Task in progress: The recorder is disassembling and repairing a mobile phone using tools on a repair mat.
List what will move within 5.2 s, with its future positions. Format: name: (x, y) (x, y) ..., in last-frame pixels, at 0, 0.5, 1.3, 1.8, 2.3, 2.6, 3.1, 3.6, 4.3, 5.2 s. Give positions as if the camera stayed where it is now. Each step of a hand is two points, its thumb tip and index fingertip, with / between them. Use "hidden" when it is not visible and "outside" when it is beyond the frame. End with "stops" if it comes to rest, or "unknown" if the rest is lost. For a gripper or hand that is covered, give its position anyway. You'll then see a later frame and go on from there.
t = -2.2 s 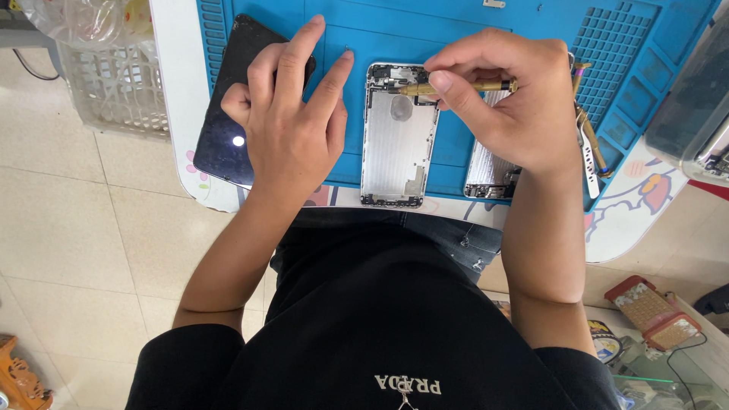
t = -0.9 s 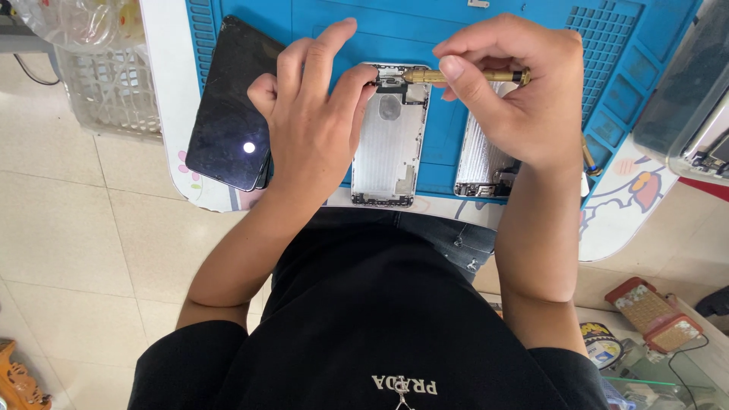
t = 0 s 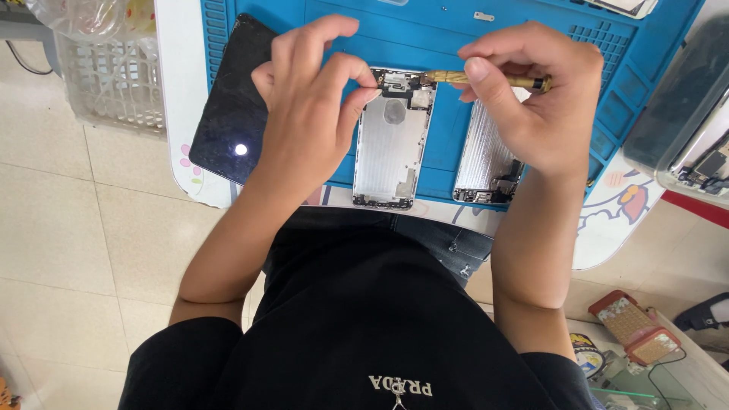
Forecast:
gold precision screwdriver: (481, 79) (475, 82) (476, 82) (476, 81) (475, 85) (475, 83) (476, 83) (476, 84) (476, 83) (504, 95)
small black bracket: (378, 87) (349, 58) (352, 50) stops
left hand: (372, 96)/(363, 89) (344, 59)/(332, 58) (345, 52)/(336, 51) (343, 49)/(334, 53) (319, 82)/(331, 73) (315, 100)/(337, 82) (322, 94)/(340, 82) (323, 94)/(344, 78) (332, 91)/(340, 71) (286, 115)/(211, 32)
right hand: (477, 59)/(475, 56) (472, 64)/(470, 64) (472, 63)/(467, 64) (473, 62)/(469, 62) (471, 61)/(470, 61) (473, 62)/(469, 62) (473, 63)/(470, 63) (471, 62)/(468, 62) (470, 63)/(468, 63) (501, 70)/(501, 72)

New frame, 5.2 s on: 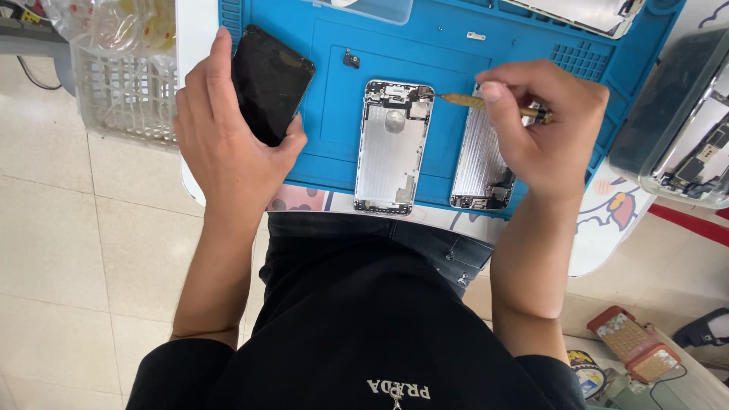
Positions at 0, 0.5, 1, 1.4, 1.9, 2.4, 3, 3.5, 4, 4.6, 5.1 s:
gold precision screwdriver: (492, 105) (505, 95) (510, 110) (505, 101) (485, 86) (548, 80) (502, 111) (479, 123) (468, 130) (462, 129) (462, 132)
silver phone housing with black flex cables: (392, 148) (400, 146) (403, 150) (403, 149) (399, 149) (408, 146) (399, 136) (416, 169) (425, 164) stops
left hand: (289, 123)/(223, 45) (405, 143)/(405, 92) (409, 143)/(412, 90) (405, 143)/(398, 81) (428, 183)/(367, 81) (420, 190)/(405, 81) (421, 173)/(390, 48) (417, 122)/(436, 90) (392, 107)/(418, 90) stops
right hand: (489, 82)/(489, 84) (489, 94)/(501, 83) (505, 96)/(523, 105) (497, 93)/(509, 93) (494, 84)/(481, 80) (574, 80)/(545, 75) (488, 111)/(503, 103) (466, 118)/(478, 110) (457, 128)/(470, 118) (452, 128)/(468, 120) (452, 131)/(467, 124)

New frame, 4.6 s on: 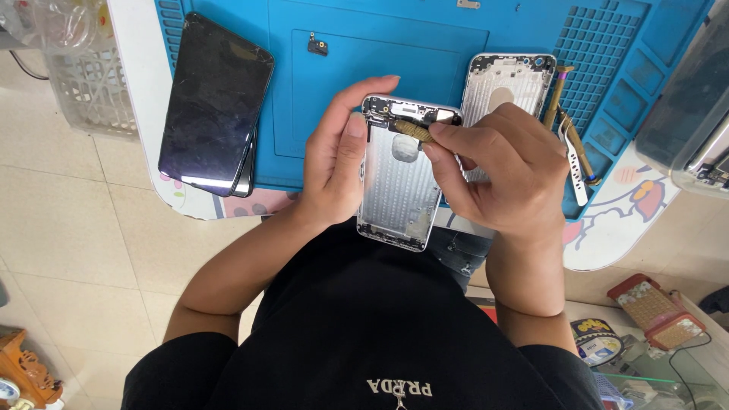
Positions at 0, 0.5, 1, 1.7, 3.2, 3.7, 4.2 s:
gold precision screwdriver: (437, 138) (439, 139) (441, 143) (447, 152) (447, 146) (440, 141) (446, 147)
left hand: (356, 119)/(387, 91) (353, 118)/(386, 90) (363, 122)/(386, 80) (375, 125)/(392, 76) (358, 129)/(386, 99) (370, 120)/(393, 89) (371, 122)/(394, 87)
right hand: (427, 134)/(442, 129) (429, 137)/(442, 131) (444, 137)/(457, 129) (427, 166)/(465, 119) (451, 141)/(455, 139) (443, 137)/(442, 137) (449, 143)/(449, 144)

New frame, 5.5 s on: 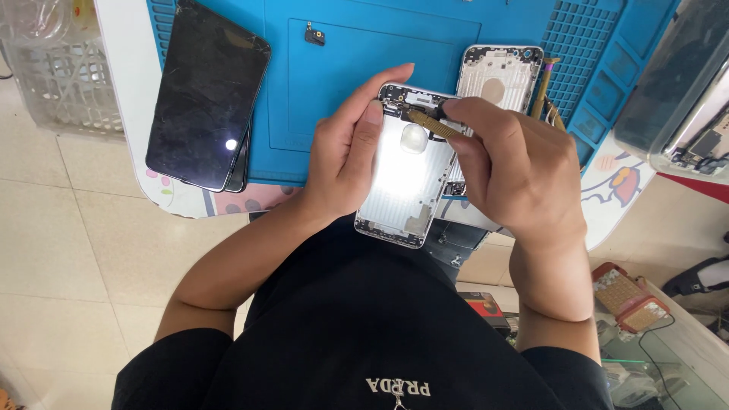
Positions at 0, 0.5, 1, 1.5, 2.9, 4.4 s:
gold precision screwdriver: (447, 132) (426, 133) (441, 136) (437, 134) (440, 131) hidden
silver phone housing with black flex cables: (407, 166) (395, 176) stops
left hand: (377, 109)/(399, 73) (375, 116)/(397, 72) (363, 111)/(393, 75) (361, 111)/(395, 87) (363, 110)/(392, 87) (364, 114)/(379, 74)
right hand: (452, 132)/(465, 107) (441, 142)/(425, 117) (434, 136)/(433, 124) (430, 135)/(429, 123) (429, 129)/(431, 116) (402, 158)/(377, 116)

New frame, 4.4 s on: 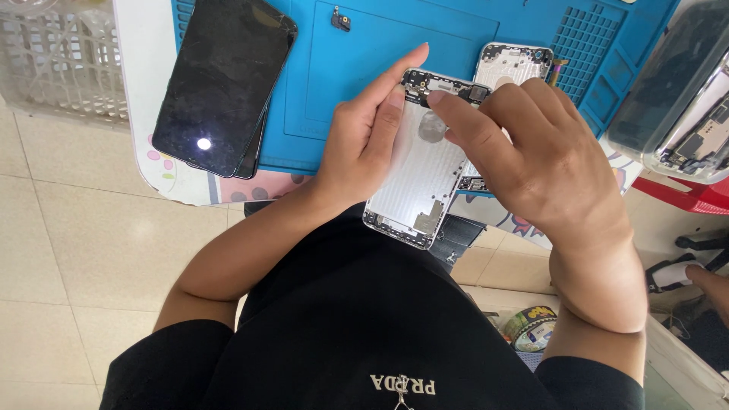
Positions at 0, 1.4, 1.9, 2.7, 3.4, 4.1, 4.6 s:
gold precision screwdriver: hidden (474, 106) (463, 109) (472, 107) (526, 114) (503, 91) (497, 104)
silver phone housing with black flex cables: (423, 159) (425, 152) (424, 153) (421, 154) (407, 162) (401, 156) (407, 158)
left hand: (400, 95)/(418, 56) (400, 89)/(422, 54) (398, 90)/(420, 58) (397, 89)/(419, 56) (396, 106)/(417, 64) (412, 107)/(415, 85) (436, 101)/(437, 87)
right hand: (446, 138)/(437, 90) (471, 104)/(471, 94) (453, 119)/(458, 90) (456, 110)/(463, 77) (517, 120)/(539, 92) (494, 90)/(505, 69) (480, 101)/(496, 78)

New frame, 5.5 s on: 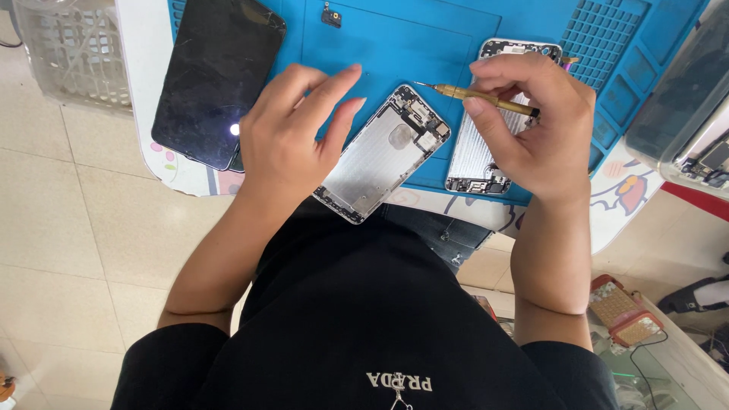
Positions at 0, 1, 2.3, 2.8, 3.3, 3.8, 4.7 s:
gold precision screwdriver: (482, 98) (510, 121) (470, 140) (463, 131) (464, 109) (462, 118) (451, 117)
silver phone housing with black flex cables: (382, 155) (415, 159) (428, 153) (425, 148) (423, 143) (420, 148) (417, 148)
left hand: (361, 99)/(354, 71) (420, 226)/(419, 84) (380, 99)/(411, 80) (377, 85)/(411, 69) (370, 91)/(404, 75) stops
right hand: (474, 96)/(484, 75) (504, 117)/(513, 104) (475, 155)/(469, 139) (483, 161)/(465, 118) (479, 126)/(466, 98) (469, 130)/(465, 104) (457, 125)/(453, 108)

